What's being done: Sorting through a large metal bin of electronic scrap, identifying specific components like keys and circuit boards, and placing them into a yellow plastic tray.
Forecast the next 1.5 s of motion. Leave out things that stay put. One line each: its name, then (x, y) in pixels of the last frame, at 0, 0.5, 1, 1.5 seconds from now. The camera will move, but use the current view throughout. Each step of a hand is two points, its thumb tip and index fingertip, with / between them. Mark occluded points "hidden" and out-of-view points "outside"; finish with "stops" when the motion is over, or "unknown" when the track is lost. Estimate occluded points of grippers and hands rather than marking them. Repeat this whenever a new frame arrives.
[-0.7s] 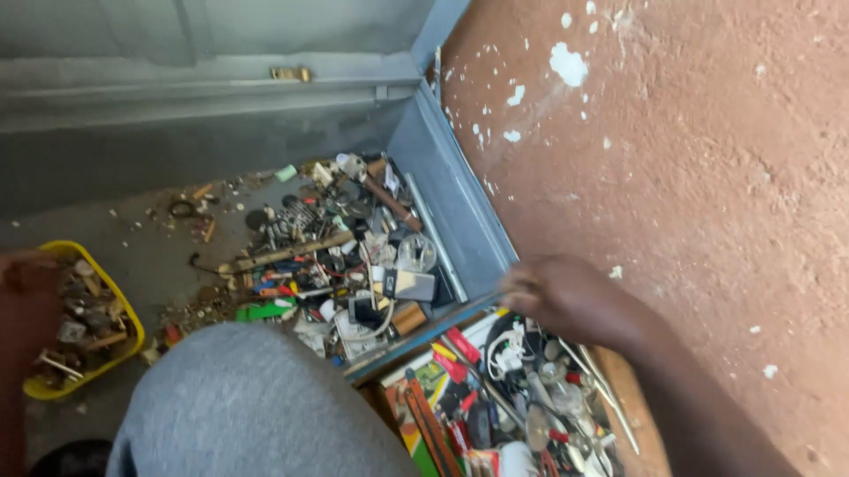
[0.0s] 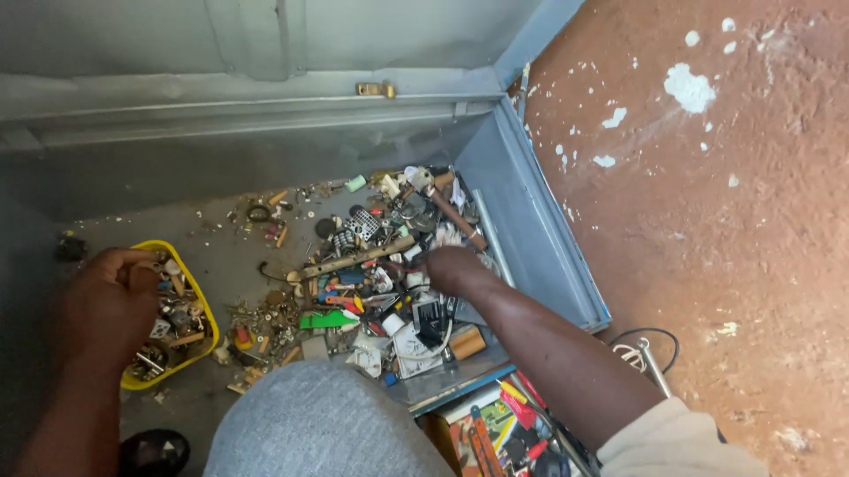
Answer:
small whitish plastic piece: (417, 280) (417, 280) (420, 285) (436, 268)
right hand: (441, 277)/(433, 279) (438, 275)/(424, 270) (416, 281)/(416, 279) (423, 247)/(438, 241)

